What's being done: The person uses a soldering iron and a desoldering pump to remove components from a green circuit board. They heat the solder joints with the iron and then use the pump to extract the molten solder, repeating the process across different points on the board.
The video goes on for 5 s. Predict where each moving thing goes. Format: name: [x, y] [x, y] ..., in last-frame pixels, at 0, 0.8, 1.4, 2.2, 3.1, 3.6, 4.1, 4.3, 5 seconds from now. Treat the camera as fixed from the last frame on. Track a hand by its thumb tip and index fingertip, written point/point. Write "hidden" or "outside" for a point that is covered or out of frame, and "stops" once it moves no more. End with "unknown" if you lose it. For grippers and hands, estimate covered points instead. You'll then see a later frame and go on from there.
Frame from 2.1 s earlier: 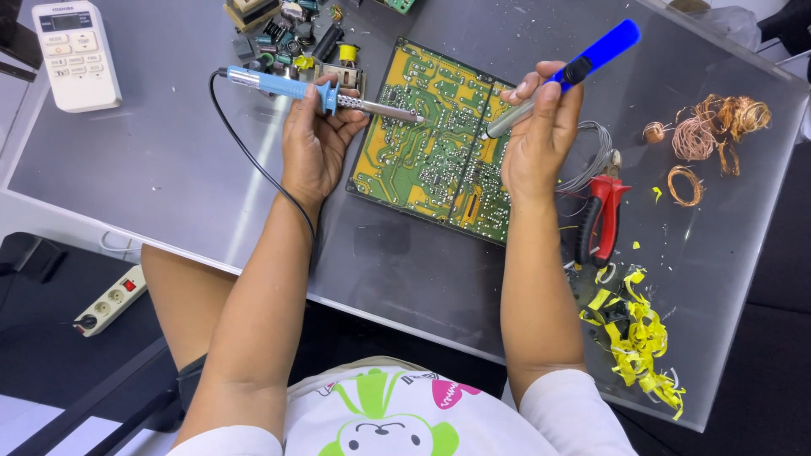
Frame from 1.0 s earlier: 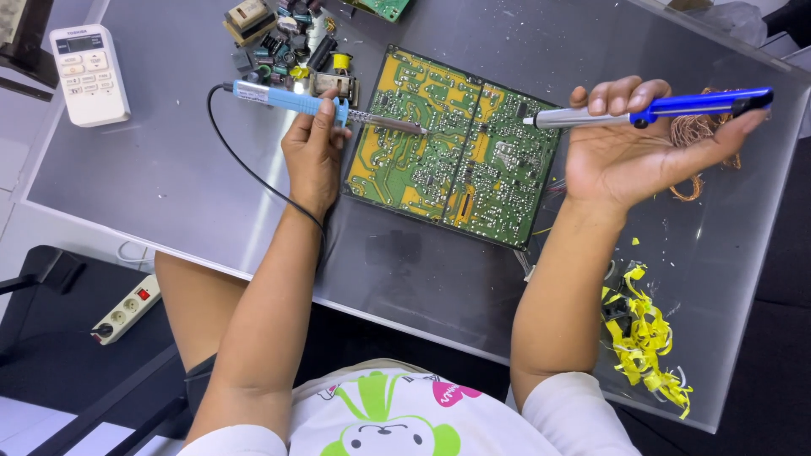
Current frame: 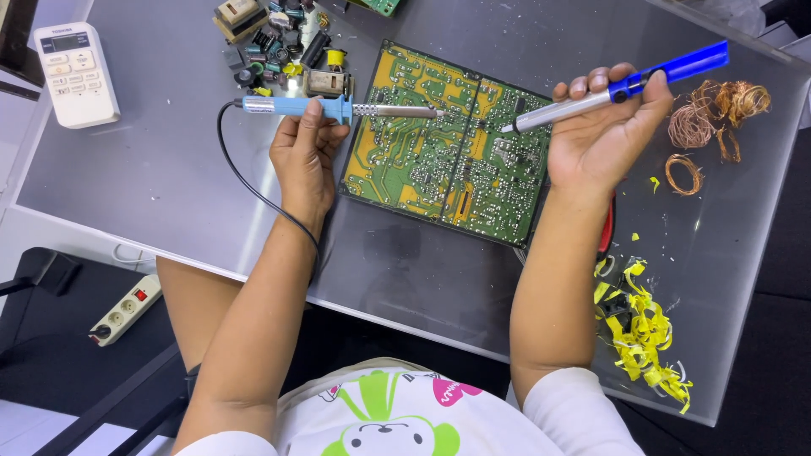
blue and silver desoldering pump: [612, 94] [556, 91] [538, 80] [665, 114] [582, 97] [561, 97] [544, 81] [562, 82] [678, 119]
left hand: [314, 104]/[317, 119] [324, 108]/[327, 112] [324, 108]/[328, 111] [324, 108]/[326, 108] stops
right hand: [660, 79]/[617, 81] [591, 79]/[552, 77] [535, 83]/[525, 65] [776, 128]/[671, 104] [613, 78]/[581, 87] [588, 76]/[558, 83] [545, 83]/[533, 62] [572, 77]/[556, 64] [780, 118]/[685, 110]

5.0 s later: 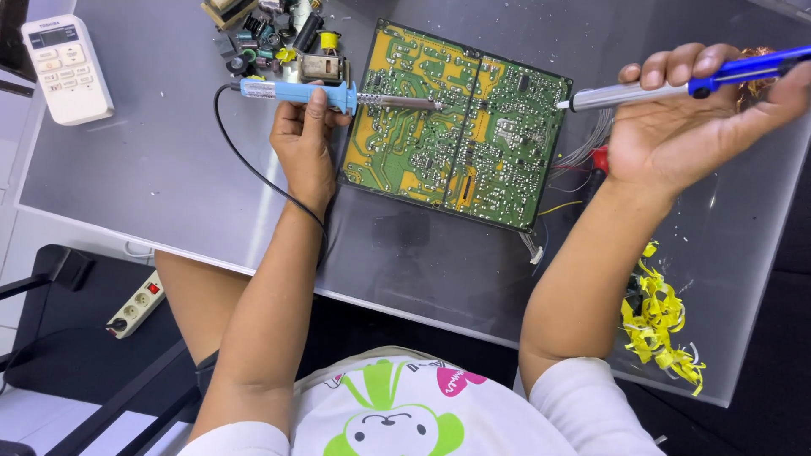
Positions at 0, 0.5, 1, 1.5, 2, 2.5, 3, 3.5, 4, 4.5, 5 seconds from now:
blue and silver desoldering pump: [691, 87] [593, 69] [572, 71] [539, 68] [558, 62] [673, 90] [580, 77] [566, 76] [544, 69] [663, 65] [671, 118]
right hand: [803, 81]/[698, 77] [634, 43]/[593, 52] [606, 46]/[567, 57] [556, 62]/[527, 46] [574, 52]/[554, 37] [788, 99]/[674, 83] [604, 53]/[579, 60] [591, 51]/[563, 60] [546, 62]/[529, 43] [699, 57]/[670, 38] [778, 112]/[672, 106]

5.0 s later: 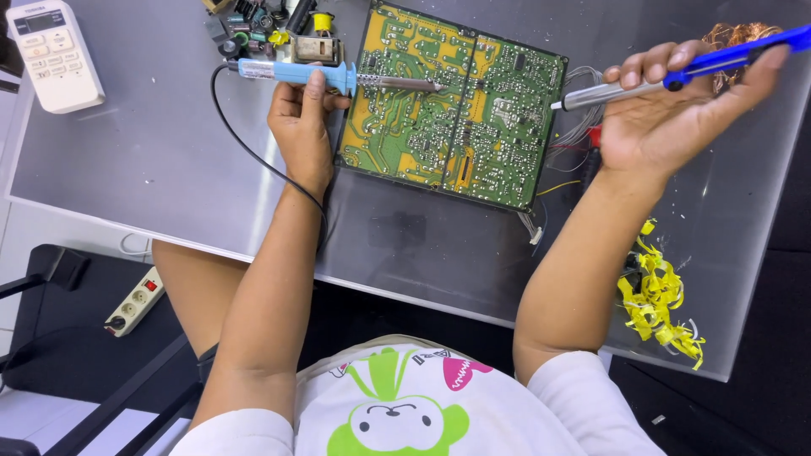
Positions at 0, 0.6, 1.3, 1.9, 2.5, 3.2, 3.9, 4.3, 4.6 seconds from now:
blue and silver desoldering pump: [669, 81] [600, 49] [556, 58] [632, 87] [638, 115] [635, 99] [612, 95] [592, 80] [605, 84]
right hand: [776, 67]/[670, 70] [644, 19]/[600, 20] [575, 49]/[545, 32] [658, 80]/[644, 64] [703, 121]/[650, 114] [674, 85]/[655, 76] [652, 83]/[627, 65] [595, 76]/[595, 49] [608, 79]/[603, 60]

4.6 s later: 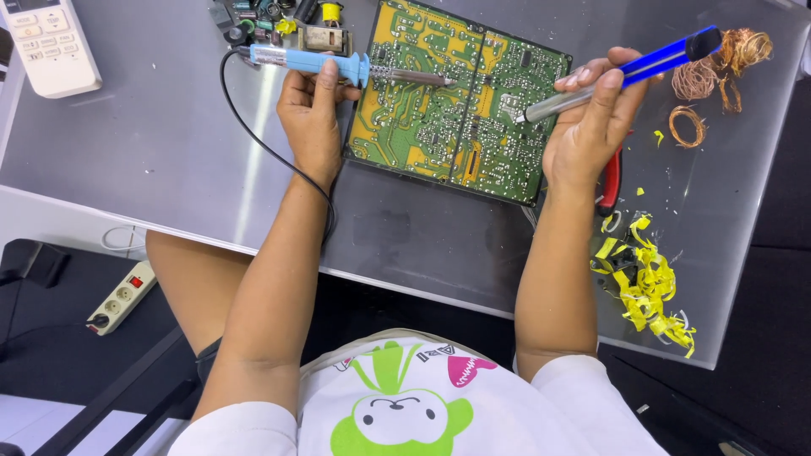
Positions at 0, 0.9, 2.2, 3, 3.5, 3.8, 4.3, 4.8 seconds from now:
blue and silver desoldering pump: [613, 80] [643, 163] [581, 139] [622, 174] [612, 163] [610, 156] [606, 135] [621, 154]
right hand: [616, 75]/[612, 56] [677, 154]/[663, 148] [579, 131]/[576, 113] [717, 209]/[634, 172] [648, 152]/[624, 153] [646, 144]/[622, 140] [608, 130]/[604, 109] [641, 148]/[628, 131]

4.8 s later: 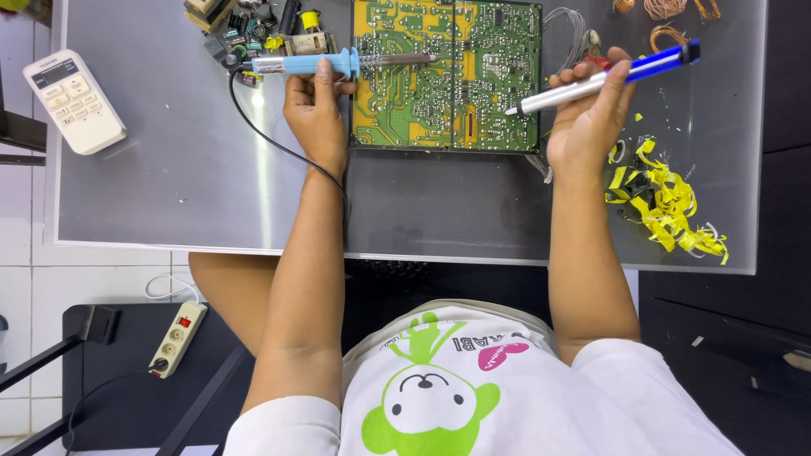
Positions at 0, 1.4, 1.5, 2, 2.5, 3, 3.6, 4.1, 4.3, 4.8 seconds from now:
blue and silver desoldering pump: [608, 77] [602, 92] [599, 92] [607, 76] [576, 58] [545, 40] [628, 82] [617, 74] [601, 70] [585, 63]
right hand: [626, 65]/[610, 55] [626, 88]/[616, 81] [628, 87]/[613, 80] [646, 66]/[614, 61] [608, 45]/[573, 35] [552, 30]/[539, 12] [717, 93]/[638, 76] [649, 58]/[629, 60] [636, 52]/[613, 56] [617, 43]/[594, 50]

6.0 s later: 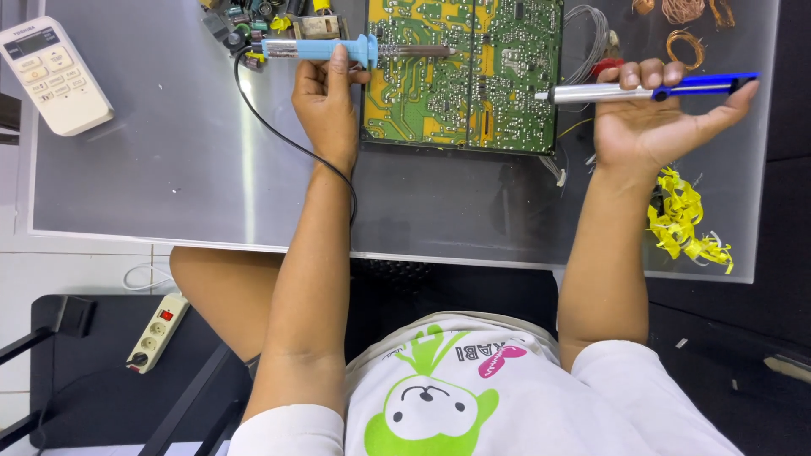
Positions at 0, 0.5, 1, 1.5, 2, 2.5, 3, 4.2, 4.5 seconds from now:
blue and silver desoldering pump: [654, 90] [580, 62] [547, 50] [514, 35] [583, 63] [643, 77] [588, 56] [532, 35] [578, 64]
right hand: [749, 89]/[671, 85] [612, 38]/[592, 48] [581, 26]/[555, 35] [514, 34]/[504, 9] [607, 54]/[590, 37] [744, 71]/[659, 71] [630, 37]/[600, 39] [539, 23]/[524, 15] [604, 52]/[581, 41]

